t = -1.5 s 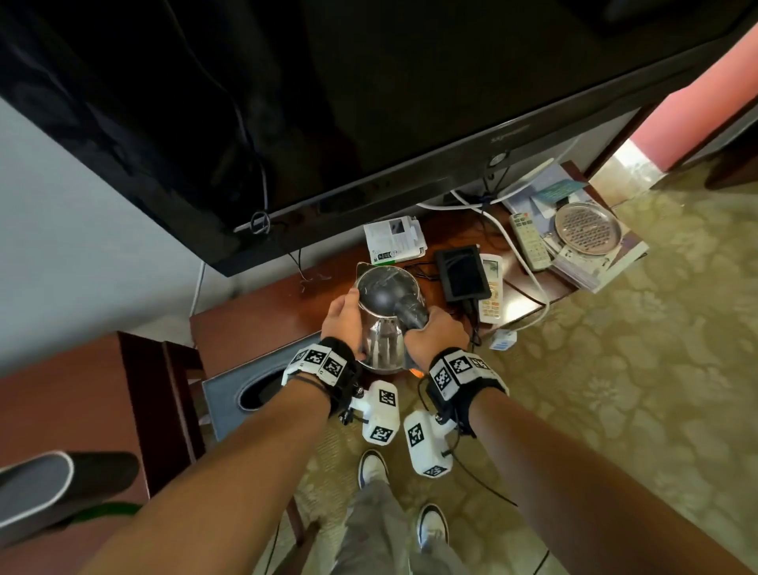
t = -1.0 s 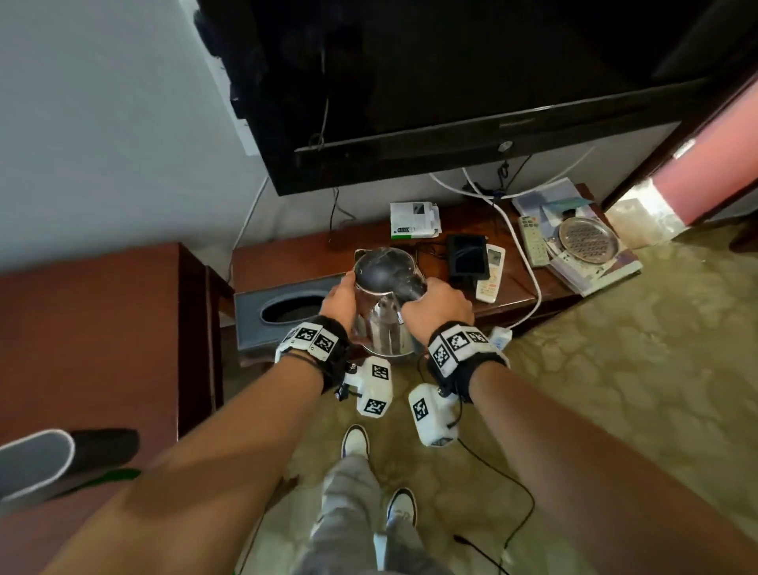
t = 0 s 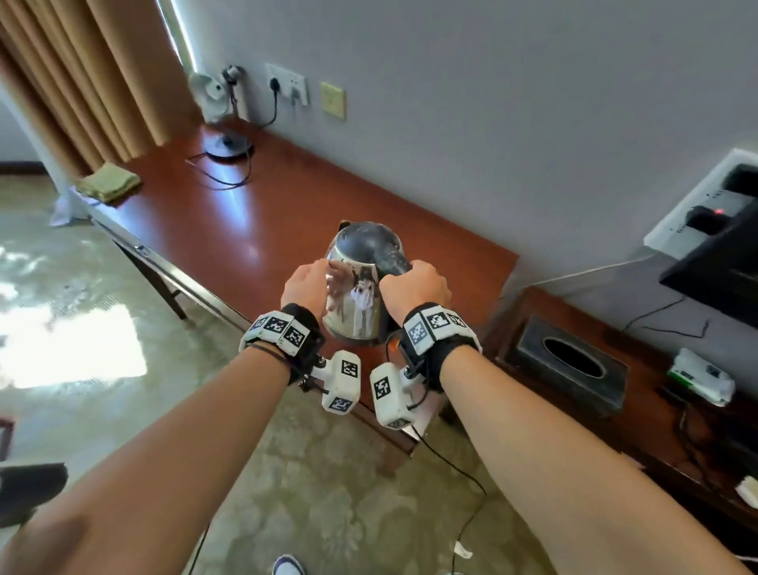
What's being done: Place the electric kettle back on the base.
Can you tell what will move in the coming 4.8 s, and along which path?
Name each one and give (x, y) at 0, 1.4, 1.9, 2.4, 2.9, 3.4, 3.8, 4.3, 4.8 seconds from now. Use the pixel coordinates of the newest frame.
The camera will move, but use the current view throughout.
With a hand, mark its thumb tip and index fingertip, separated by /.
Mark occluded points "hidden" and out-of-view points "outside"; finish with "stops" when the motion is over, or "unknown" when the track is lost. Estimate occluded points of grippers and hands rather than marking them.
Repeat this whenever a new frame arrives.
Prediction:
stainless steel electric kettle: (361, 282) (152, 98) (158, 79) (185, 81) (198, 90) (208, 96) (205, 99) (207, 92) (221, 90)
left hand: (328, 265)/(336, 271) (136, 93)/(145, 102) (151, 79)/(154, 80) (178, 85)/(183, 83) (191, 91)/(201, 97) (198, 90)/(209, 100) (194, 96)/(206, 109) (199, 84)/(211, 101) (214, 82)/(224, 94)
right hand: (392, 280)/(394, 280) (166, 97)/(176, 102) (171, 84)/(178, 87) (197, 91)/(201, 91) (205, 100)/(209, 101) (215, 108)/(219, 107) (205, 114)/(209, 113) (206, 109)/(213, 109) (210, 102)/(222, 104)

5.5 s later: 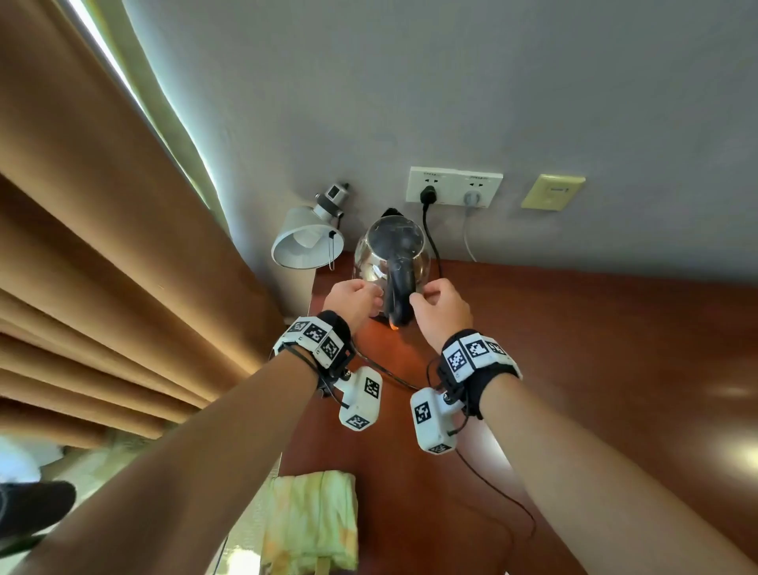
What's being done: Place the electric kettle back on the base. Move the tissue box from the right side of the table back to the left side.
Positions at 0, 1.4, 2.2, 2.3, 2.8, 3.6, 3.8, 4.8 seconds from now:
left hand: (374, 291)/(383, 297) outside outside outside outside outside outside outside
right hand: (417, 294)/(421, 291) outside outside outside outside outside outside outside

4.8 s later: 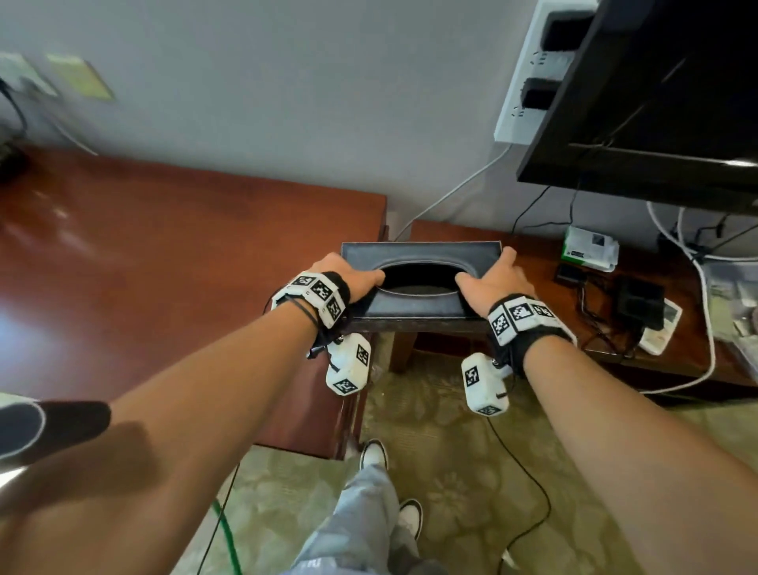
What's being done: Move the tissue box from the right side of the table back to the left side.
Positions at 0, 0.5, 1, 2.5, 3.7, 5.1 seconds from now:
dark leather tissue box: (420, 282) (269, 254) (180, 212) (301, 202) (314, 169) (150, 177)
left hand: (385, 274)/(345, 274) (246, 249)/(215, 254) (171, 207)/(153, 210) (289, 214)/(268, 215) (306, 187)/(288, 191) outside
right hand: (464, 274)/(507, 252) (324, 240)/(348, 193) (249, 213)/(279, 178) (342, 216)/(363, 193) (357, 192)/(378, 169) (5, 192)/(9, 204)

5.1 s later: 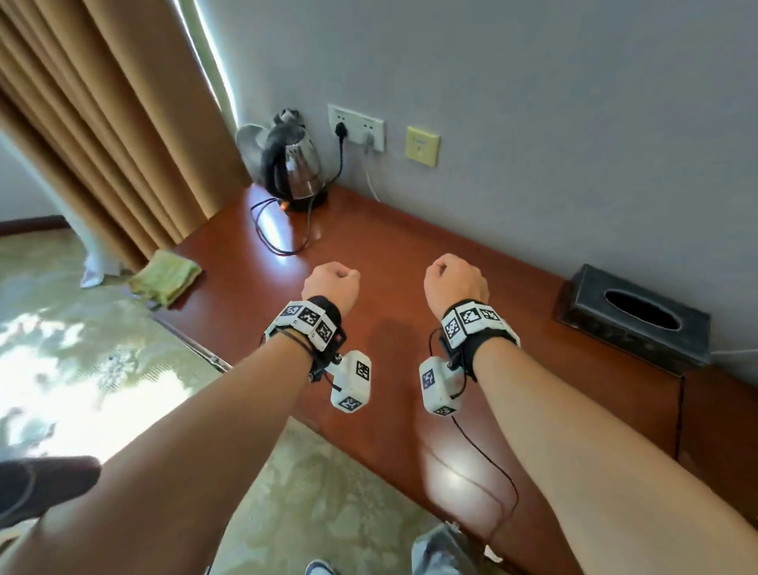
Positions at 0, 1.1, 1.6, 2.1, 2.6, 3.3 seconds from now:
folded yellow cloth: (165, 277) (165, 277) (165, 277) (173, 266) (186, 246) (184, 246)
left hand: (352, 275)/(358, 285) (99, 232)/(107, 238) (146, 251)/(147, 246) (167, 253)/(174, 253) (180, 237)/(189, 231) (183, 237)/(187, 243)
right hand: (438, 268)/(429, 276) (190, 228)/(192, 234) (187, 252)/(204, 249) (203, 259)/(213, 257) (221, 245)/(225, 236) (209, 248)/(211, 249)

